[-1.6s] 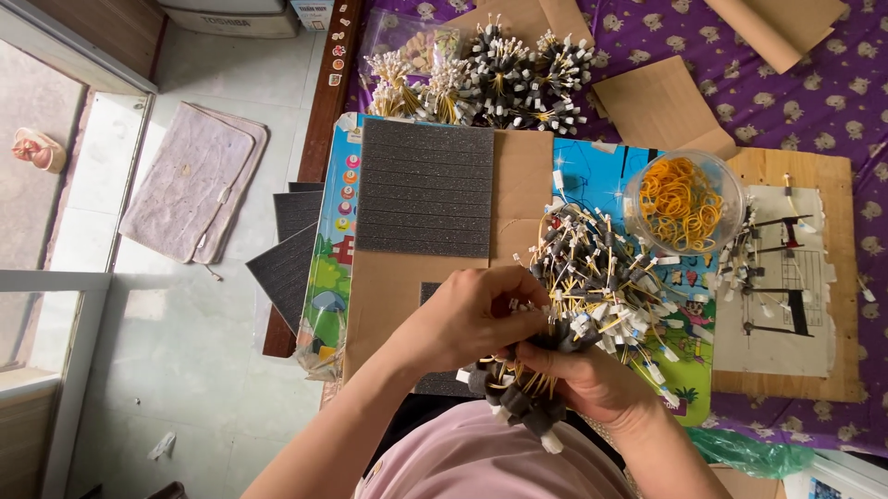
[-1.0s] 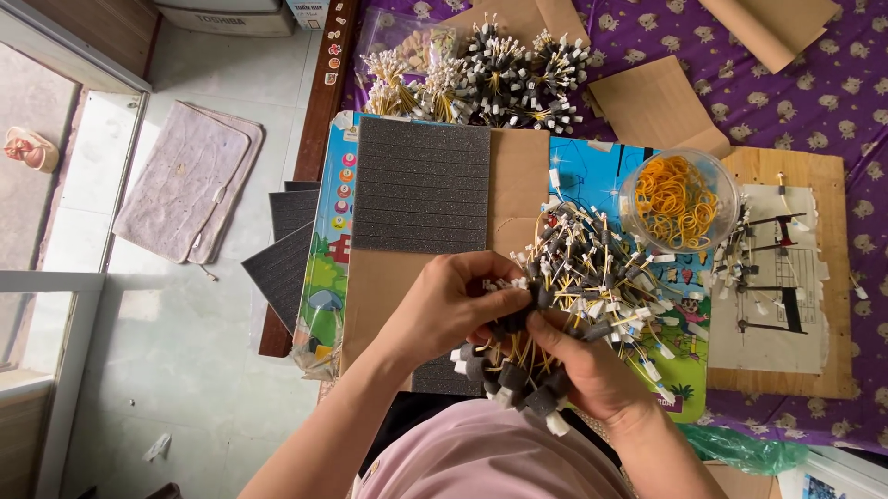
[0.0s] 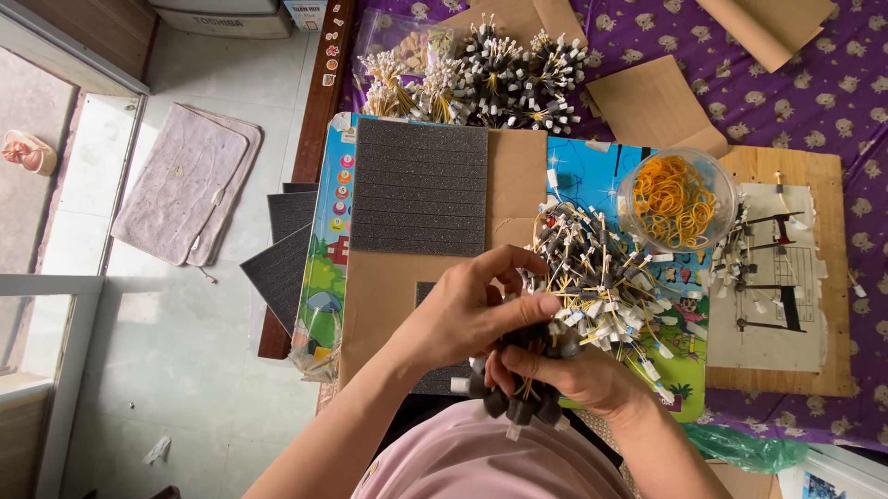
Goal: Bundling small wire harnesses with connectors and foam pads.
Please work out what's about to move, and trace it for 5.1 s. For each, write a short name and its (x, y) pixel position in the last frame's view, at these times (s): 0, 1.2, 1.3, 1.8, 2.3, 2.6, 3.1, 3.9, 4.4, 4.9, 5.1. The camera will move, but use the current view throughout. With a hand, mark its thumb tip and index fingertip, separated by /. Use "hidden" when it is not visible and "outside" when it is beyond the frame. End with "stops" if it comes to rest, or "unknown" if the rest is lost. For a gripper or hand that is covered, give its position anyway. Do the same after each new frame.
bundle of foam-padded wire harnesses: (522, 363) (498, 354) (505, 360) (514, 368) (503, 365) (507, 364) (508, 354) (487, 341) (502, 363) (498, 363) (532, 335)
left hand: (551, 304)/(546, 283) (522, 286)/(524, 284) (525, 288)/(527, 286) (554, 301)/(553, 303) (549, 301)/(546, 302) (543, 302)/(541, 301) (555, 288)/(551, 290) (495, 266)/(495, 269) (524, 287)/(521, 287) (530, 293)/(526, 285) (456, 253)/(453, 244)
right hand: (497, 357)/(508, 385) (535, 300)/(501, 306) (528, 310)/(492, 315) (524, 334)/(520, 334) (657, 240)/(650, 218) (595, 300)/(515, 258) (613, 279)/(492, 246) (543, 324)/(532, 327) (478, 365)/(465, 320) (466, 370)/(473, 380) (493, 322)/(519, 358)

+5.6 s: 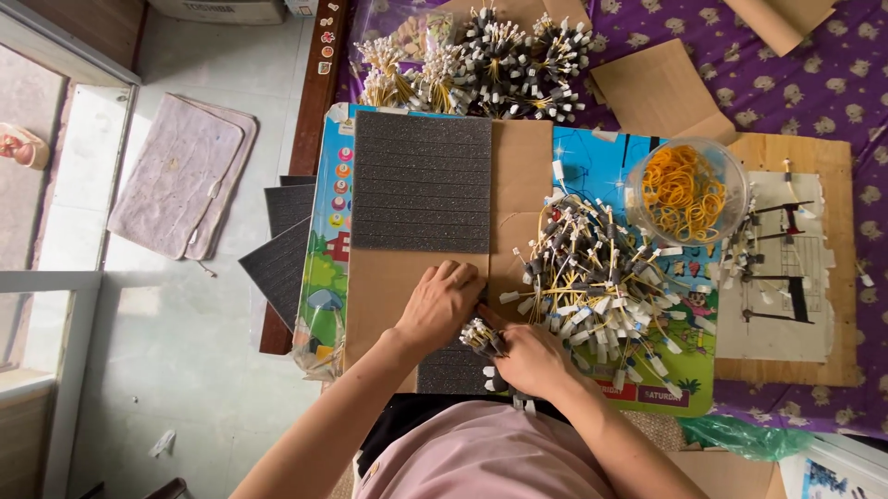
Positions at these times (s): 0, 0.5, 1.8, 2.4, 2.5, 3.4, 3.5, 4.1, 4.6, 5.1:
bundle of foam-padded wire harnesses: (499, 355) (506, 349) (529, 333) (566, 357) (565, 355) (593, 367) (591, 367) (585, 365) (578, 369) (562, 366)
dark gray foam strip: (405, 268) (361, 248) (474, 306) (505, 303) (504, 298) (523, 311) (521, 311) (527, 304) (518, 309) (472, 353)
yellow wire harness with white connectors: hidden hidden hidden (514, 260) (508, 253) (505, 241) (506, 238) (499, 245) (499, 246) (480, 261)
left hand: (476, 299)/(476, 291) (299, 215)/(345, 226) (497, 324)/(494, 302) (528, 308)/(526, 311) (528, 298)/(523, 303) (534, 319)/(517, 274) (534, 320)/(517, 274) (538, 319)/(510, 295) (528, 313)/(500, 309) (505, 314)/(503, 332)
right hand: (492, 354)/(499, 364) (486, 341)/(494, 355) (510, 324)/(524, 323) (544, 329)/(533, 327) (537, 331)/(524, 315) (555, 326)/(550, 296) (552, 325)/(546, 299) (547, 326)/(549, 300) (540, 334)/(532, 303) (522, 332)/(528, 320)

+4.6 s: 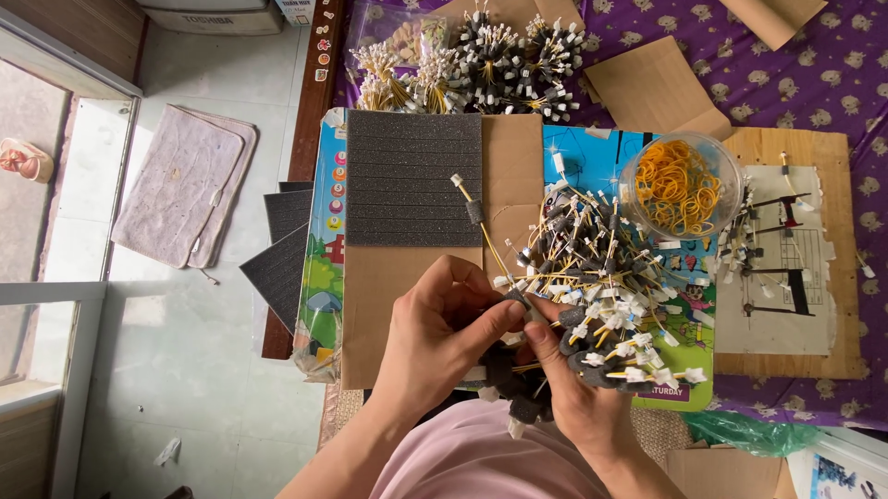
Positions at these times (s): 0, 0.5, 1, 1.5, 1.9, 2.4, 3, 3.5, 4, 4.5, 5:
bundle of foam-padded wire harnesses: (572, 363) (555, 360) (559, 359) (561, 376) (560, 372) (571, 348) (564, 354) (555, 355) (555, 359) (514, 355) (514, 351)
dark gray foam strip: (511, 305) (467, 349) (497, 321) (486, 321) (481, 320) (508, 298) (500, 305) (495, 316) hidden hidden hidden
yellow wire harness with white connectors: (490, 243) (472, 259) (459, 271) (428, 331) (435, 350) (468, 269) (447, 286) (437, 317) hidden hidden hidden
left hand: (520, 308)/(492, 304) (498, 310)/(496, 328) (486, 340)/(480, 353) (448, 281)/(479, 283) (468, 297)/(476, 281) (499, 329)/(507, 316) (495, 338)/(512, 301) (497, 337)/(499, 306) (515, 372)/(481, 381) (470, 309)/(476, 292) (468, 276)/(463, 287)
right hand: (533, 329)/(525, 299) (515, 327)/(521, 316) (535, 317)/(539, 301) (521, 344)/(524, 347) (514, 339)/(521, 338) (544, 301)/(547, 296) (529, 316)/(526, 313) (525, 314)/(520, 318) (517, 341)/(503, 338) (486, 348)/(492, 338) (455, 338)/(471, 343)

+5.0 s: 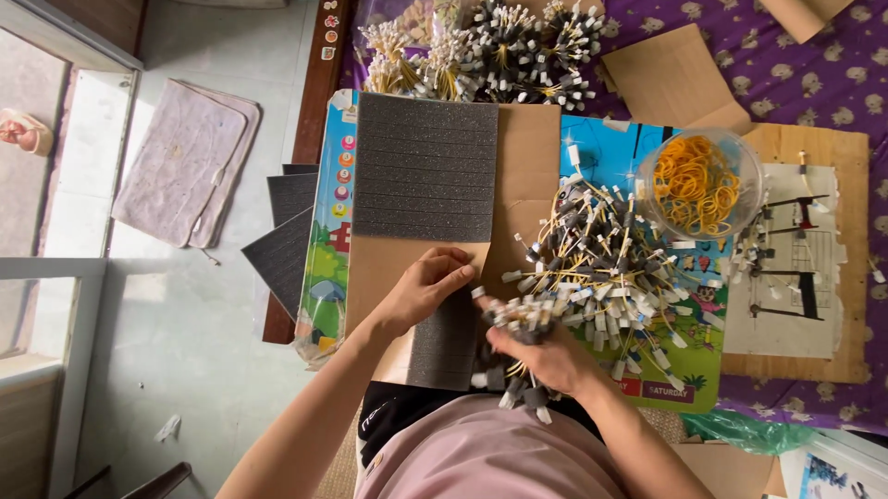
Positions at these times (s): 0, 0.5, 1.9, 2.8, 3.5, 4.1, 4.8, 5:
bundle of foam-padded wire harnesses: (520, 349) (513, 346) (589, 358) (597, 363) (597, 369) (597, 371) (608, 374) (608, 383)
dark gray foam strip: hidden (356, 237) (532, 299) (528, 298) (523, 300) (528, 295) (515, 312) (493, 309)
yellow wire harness with white connectors: hidden hidden hidden (520, 237) (513, 235) (512, 236) (462, 306) (460, 360)
left hand: (475, 271)/(469, 281) (282, 213)/(324, 215) (553, 339)/(542, 320) (538, 307)/(521, 333) (538, 312)/(513, 341) (535, 301)/(514, 337) (527, 319)/(535, 305) (509, 295)/(526, 276)
right hand: (460, 334)/(476, 338) (484, 334)/(491, 340) (563, 329)/(565, 295) (557, 322)/(569, 301) (552, 321)/(565, 300) (549, 323)/(563, 309) (580, 338)/(571, 312) (565, 349)/(568, 323)

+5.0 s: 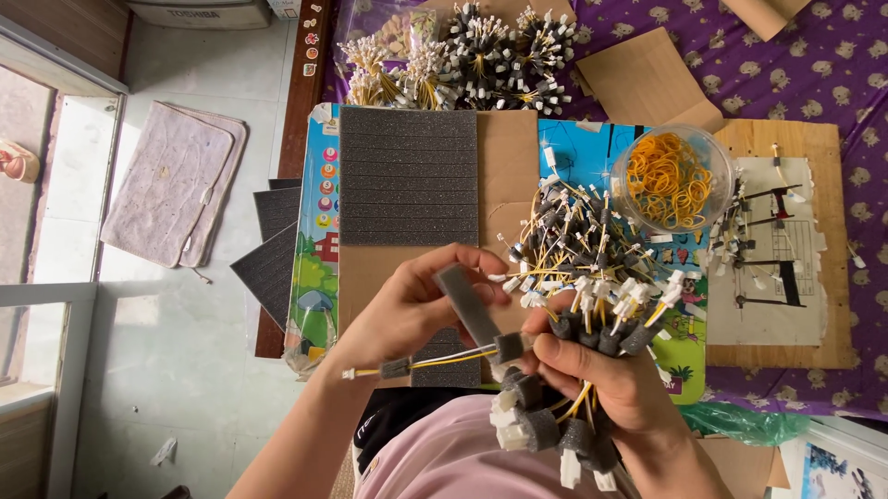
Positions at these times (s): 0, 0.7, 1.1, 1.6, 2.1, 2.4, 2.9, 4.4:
bundle of foam-padded wire harnesses: (586, 374) (582, 358) (602, 341) (596, 355) (592, 359) (589, 358) (569, 341) (539, 355)
dark gray foam strip: (469, 308) (505, 309) (527, 286) (514, 290) (515, 301) (512, 309) (461, 332) hidden
yellow wire harness with white connectors: (441, 360) (467, 289) (484, 244) (465, 248) (453, 283) (446, 293) (447, 249) hidden
left hand: (483, 293)/(500, 274) (489, 304)/(501, 296) (497, 323)/(513, 304) (501, 313)/(506, 284) (497, 327)/(504, 246) (501, 335)/(501, 250) (474, 290)/(490, 312) (336, 243)/(333, 231)
right hand: (543, 344)/(545, 318) (534, 327)/(536, 309) (565, 297)/(571, 282) (541, 318)/(545, 303) (547, 325)/(551, 305) (545, 322)/(546, 306) (544, 293)/(520, 287) (511, 342)/(506, 339)

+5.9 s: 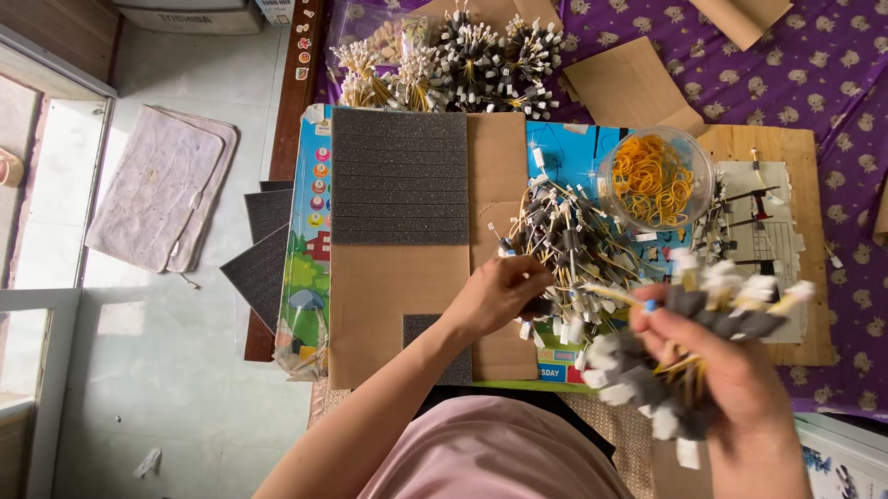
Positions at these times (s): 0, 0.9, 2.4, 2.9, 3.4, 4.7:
bundle of foam-padded wire harnesses: (687, 358) (625, 332) (613, 336) (567, 336) (555, 340) (554, 349)
dark gray foam strip: (533, 302) (388, 261) (444, 286) (378, 256) (432, 284) (487, 292)
wire harness with blue connector: (627, 298) (585, 292) (577, 292) (533, 287) (518, 286) (521, 283)
pale wire harness with foam sleeve: hidden hidden hidden (397, 216) (380, 209) (380, 209)
left hand: (550, 279)/(546, 287) (411, 263)/(410, 262) (468, 287)/(464, 289) (374, 261)/(381, 235) (440, 299)/(427, 217) (494, 302)/(473, 302)
right hand: (661, 324)/(644, 304) (598, 301)/(596, 290) (591, 308)/(585, 289) (545, 304)/(542, 293) (530, 304)/(528, 290) (532, 305)/(537, 290)

